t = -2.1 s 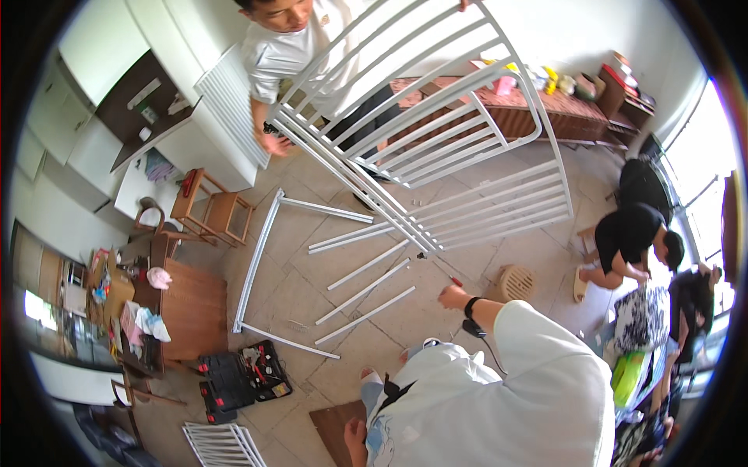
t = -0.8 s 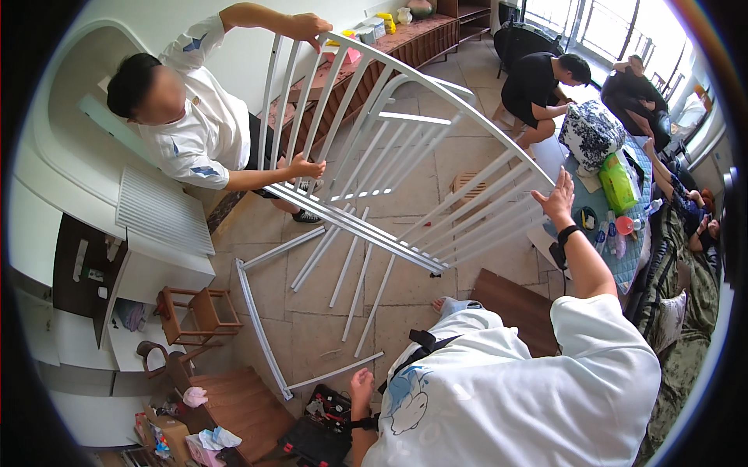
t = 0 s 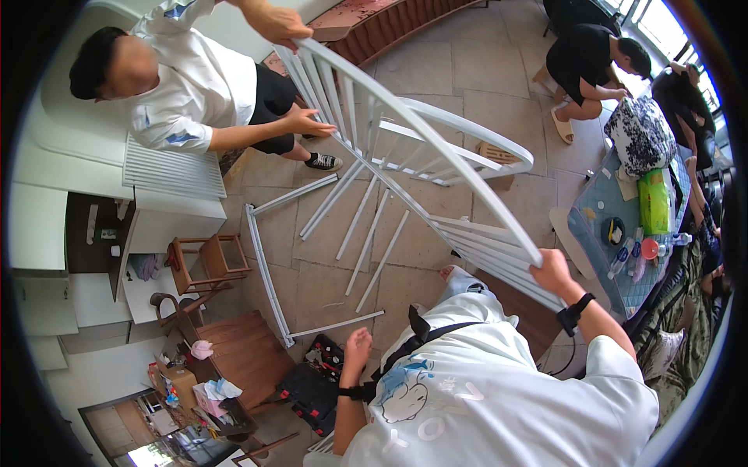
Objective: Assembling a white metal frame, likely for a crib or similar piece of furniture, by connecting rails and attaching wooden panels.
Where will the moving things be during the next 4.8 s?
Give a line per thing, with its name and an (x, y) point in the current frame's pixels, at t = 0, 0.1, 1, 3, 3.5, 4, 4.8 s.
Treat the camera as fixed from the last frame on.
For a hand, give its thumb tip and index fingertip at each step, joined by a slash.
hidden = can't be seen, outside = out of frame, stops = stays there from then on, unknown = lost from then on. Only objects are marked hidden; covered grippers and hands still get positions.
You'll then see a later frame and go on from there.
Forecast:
white metal slatted crib frame: (403, 163) (406, 164) (413, 187) (397, 170) (400, 161) (402, 145) (399, 157)
left hand: (370, 338)/(366, 329) (367, 326)/(364, 318) (463, 301)/(457, 288) (454, 295)/(440, 284) (442, 314)/(431, 298) (449, 314)/(438, 296) (462, 277)/(436, 279)
right hand: (534, 268)/(535, 263) (522, 273)/(524, 269) (425, 246)/(433, 238) (389, 202)/(388, 212) (446, 153)/(451, 183) (465, 44)/(464, 66) (437, 187)/(436, 199)

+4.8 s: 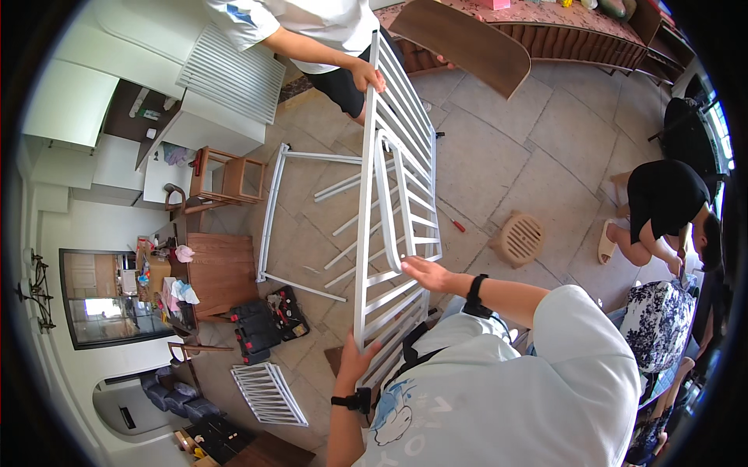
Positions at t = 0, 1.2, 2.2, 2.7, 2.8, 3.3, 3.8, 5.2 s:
white metal slatted crib frame: (395, 210) (388, 210) (383, 167) (391, 166) (391, 166) (392, 171) (396, 165) (364, 204)
rounded wooden panel: (462, 44) (428, 151) (411, 197) (390, 177) (389, 176) (387, 180) (387, 178) hidden
left hand: (378, 346)/(362, 331) (362, 265)/(353, 255) (381, 234)/(376, 227) (383, 235)/(378, 222) (379, 235)/(377, 224) (376, 230)/(372, 221) (371, 230)/(366, 227) (328, 282)/(321, 292)
right hand: (404, 265)/(406, 267) (424, 168)/(434, 149) (417, 238)/(421, 210) (380, 238)/(395, 207) (378, 242)/(393, 209) (373, 248)/(383, 215) (368, 264)/(377, 220) (454, 233)/(455, 234)

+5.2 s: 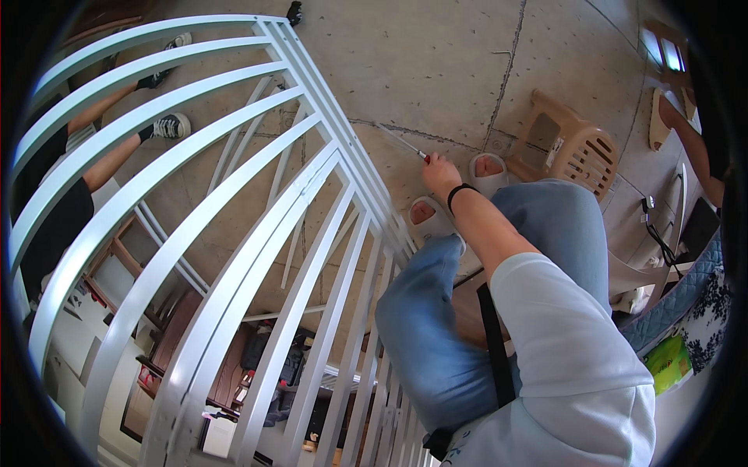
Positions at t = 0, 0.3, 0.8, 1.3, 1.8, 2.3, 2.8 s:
white metal slatted crib frame: (251, 251) (214, 293) (173, 448) outside outside outside outside
rounded wooden panel: hidden (279, 459) outside outside outside outside outside
red-handled screwdriver: (421, 154) (420, 220) (370, 342) outside outside outside outside
right hand: (429, 171)/(431, 168) (427, 217)/(427, 211) outside outside outside outside outside

